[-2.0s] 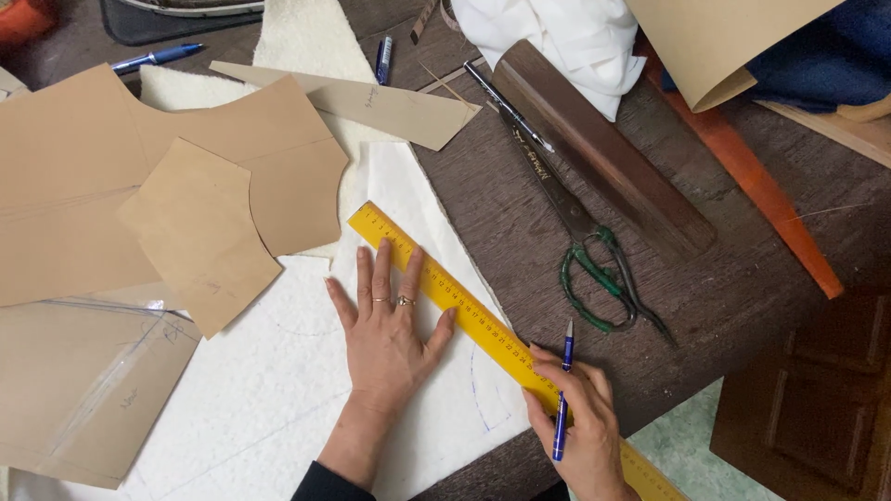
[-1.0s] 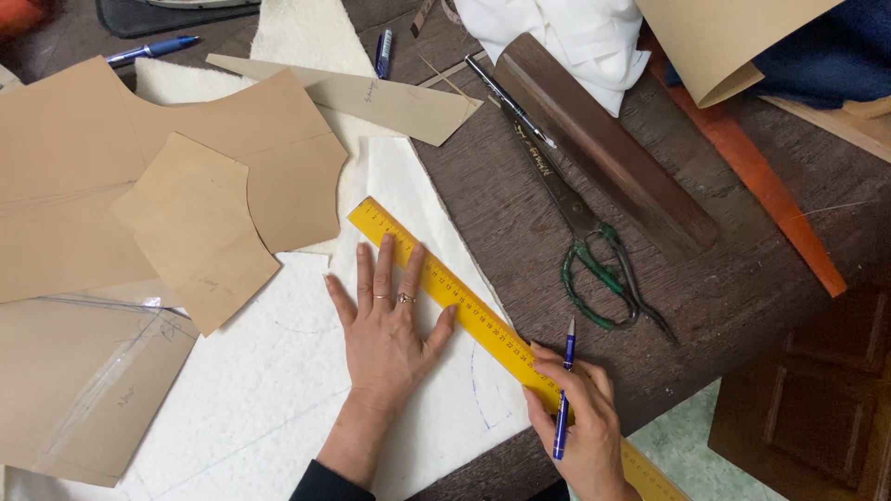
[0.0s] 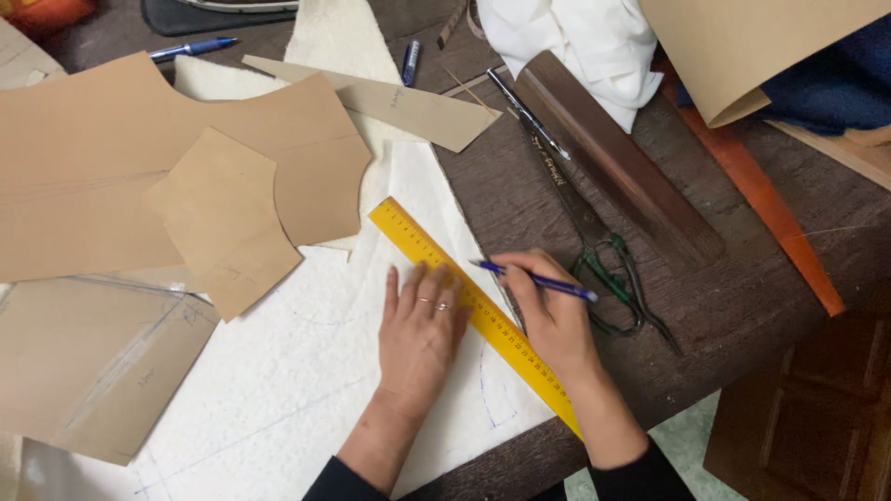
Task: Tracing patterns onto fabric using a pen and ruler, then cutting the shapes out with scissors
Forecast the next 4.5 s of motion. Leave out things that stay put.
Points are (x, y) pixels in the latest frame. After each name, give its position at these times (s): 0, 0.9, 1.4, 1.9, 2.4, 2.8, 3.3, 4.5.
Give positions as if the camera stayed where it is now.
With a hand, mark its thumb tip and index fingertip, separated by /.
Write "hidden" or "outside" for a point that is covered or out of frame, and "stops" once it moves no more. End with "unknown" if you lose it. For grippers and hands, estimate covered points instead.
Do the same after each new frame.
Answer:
blue pen with pale end: (536, 280) (495, 262) (496, 265) (510, 276) (519, 288) (536, 299) (543, 303) (524, 282)
left hand: (467, 307)/(455, 277) (474, 342)/(478, 305) (471, 348)/(479, 303) (468, 355)/(481, 310) (475, 359)/(484, 318) stops
right hand: (509, 271)/(492, 260) (469, 257)/(462, 250) (470, 261)/(463, 255) (486, 269)/(476, 265) (496, 281)/(487, 278) (509, 294)/(500, 293) (518, 297)/(507, 299) (502, 285)/(508, 299)

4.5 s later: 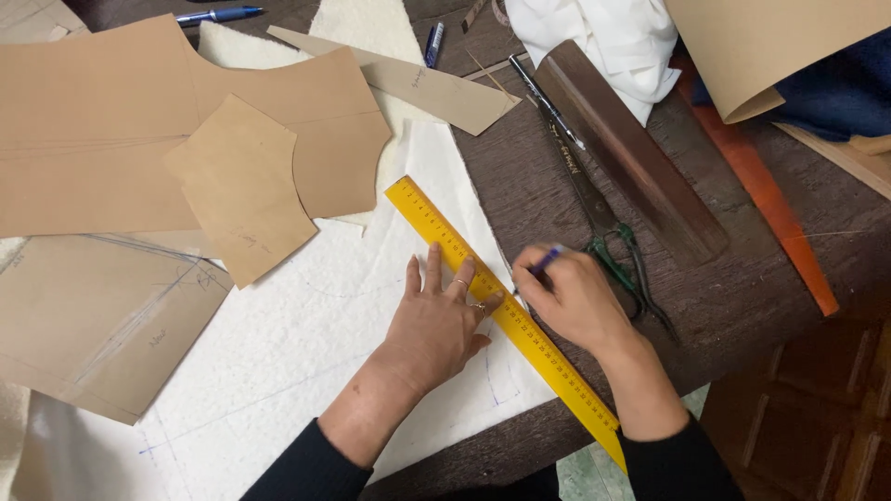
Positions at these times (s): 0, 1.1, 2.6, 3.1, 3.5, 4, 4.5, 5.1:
yellow ruler: (512, 321) (518, 329) (451, 337) (472, 327) (474, 325) stops
blue pen with pale end: (537, 267) (623, 388) (585, 313) (580, 316) (582, 312) (578, 319) stops
left hand: (485, 340)/(494, 304) (477, 335)/(495, 293) (436, 383)/(422, 344) (447, 382)/(439, 339) (445, 379)/(441, 335) stops
right hand: (516, 269)/(520, 283) (580, 404)/(595, 365) (567, 309)/(555, 288) (551, 310)/(544, 303) (554, 308)/(547, 301) (550, 311)/(543, 306) stops

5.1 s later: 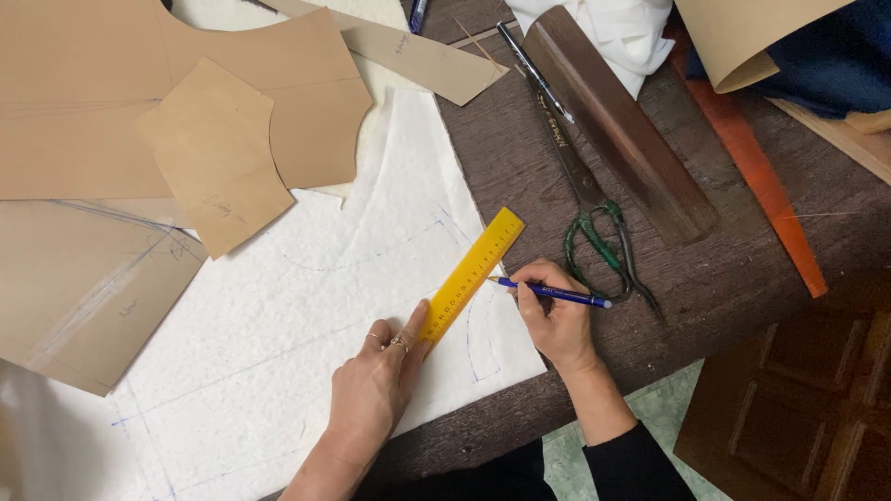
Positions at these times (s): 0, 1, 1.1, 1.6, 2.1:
yellow ruler: (455, 291) (157, 270) (142, 271) (257, 390) (250, 381)
blue pen with pale end: (551, 292) (469, 318) (433, 332) (443, 294) (513, 177)
left hand: (424, 349)/(420, 303) (30, 231)/(29, 250) (74, 262)/(60, 273) (365, 371)/(367, 324) (355, 333)/(347, 292)
right hand: (523, 282)/(518, 278) (426, 338)/(437, 281) (392, 348)/(409, 304) (413, 287)/(415, 280) (482, 172)/(467, 167)

